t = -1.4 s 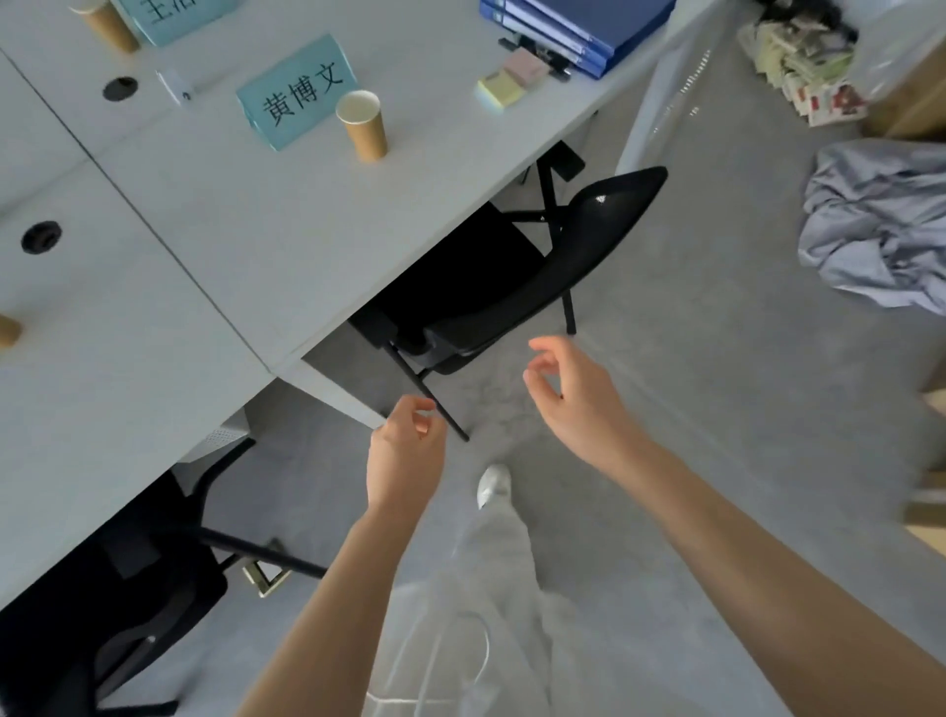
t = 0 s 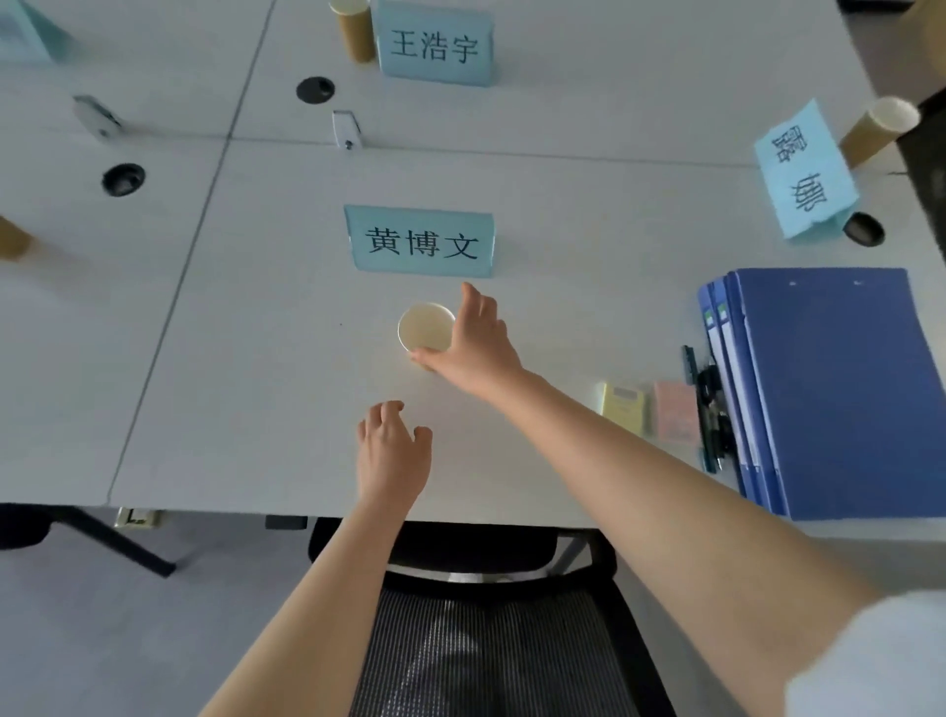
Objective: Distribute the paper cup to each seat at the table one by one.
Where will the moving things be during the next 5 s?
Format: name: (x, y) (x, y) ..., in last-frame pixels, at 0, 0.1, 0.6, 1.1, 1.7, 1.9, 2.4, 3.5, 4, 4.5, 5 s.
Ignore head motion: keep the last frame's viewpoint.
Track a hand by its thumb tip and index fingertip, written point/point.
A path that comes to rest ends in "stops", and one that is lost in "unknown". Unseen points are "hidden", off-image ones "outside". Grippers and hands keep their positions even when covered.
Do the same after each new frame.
brown paper cup: (426, 333) (424, 331) (428, 334) (539, 279) (532, 245) stops
left hand: (413, 426)/(395, 402) (409, 424)/(374, 395) (426, 405)/(371, 381) (446, 386)/(378, 380) (444, 391)/(377, 381) (444, 389)/(378, 380) (502, 437)/(483, 404) outside outside outside outside
right hand: (408, 352)/(467, 285) (401, 357)/(460, 284) (413, 351)/(446, 299) (516, 288)/(562, 251) (510, 255)/(573, 201) (542, 288)/(590, 246) (639, 444)/(660, 408) outside outside outside outside

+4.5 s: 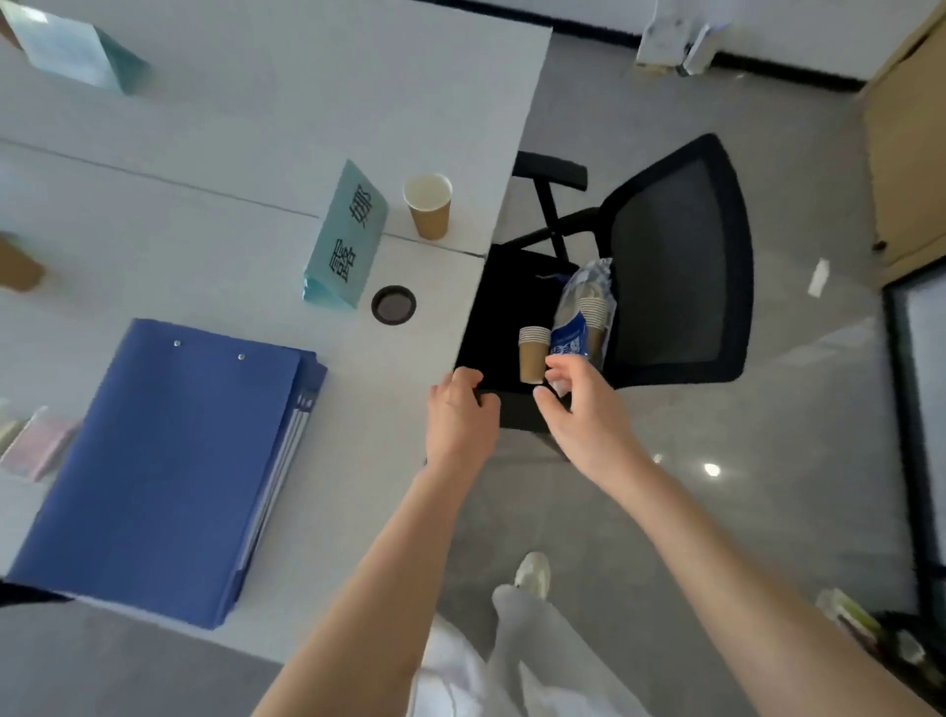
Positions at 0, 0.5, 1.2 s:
left hand: (482, 395)/(478, 375) (437, 354)/(399, 343) (403, 303)/(346, 333)
right hand: (537, 386)/(546, 355) (495, 283)/(504, 254) (409, 214)/(437, 150)

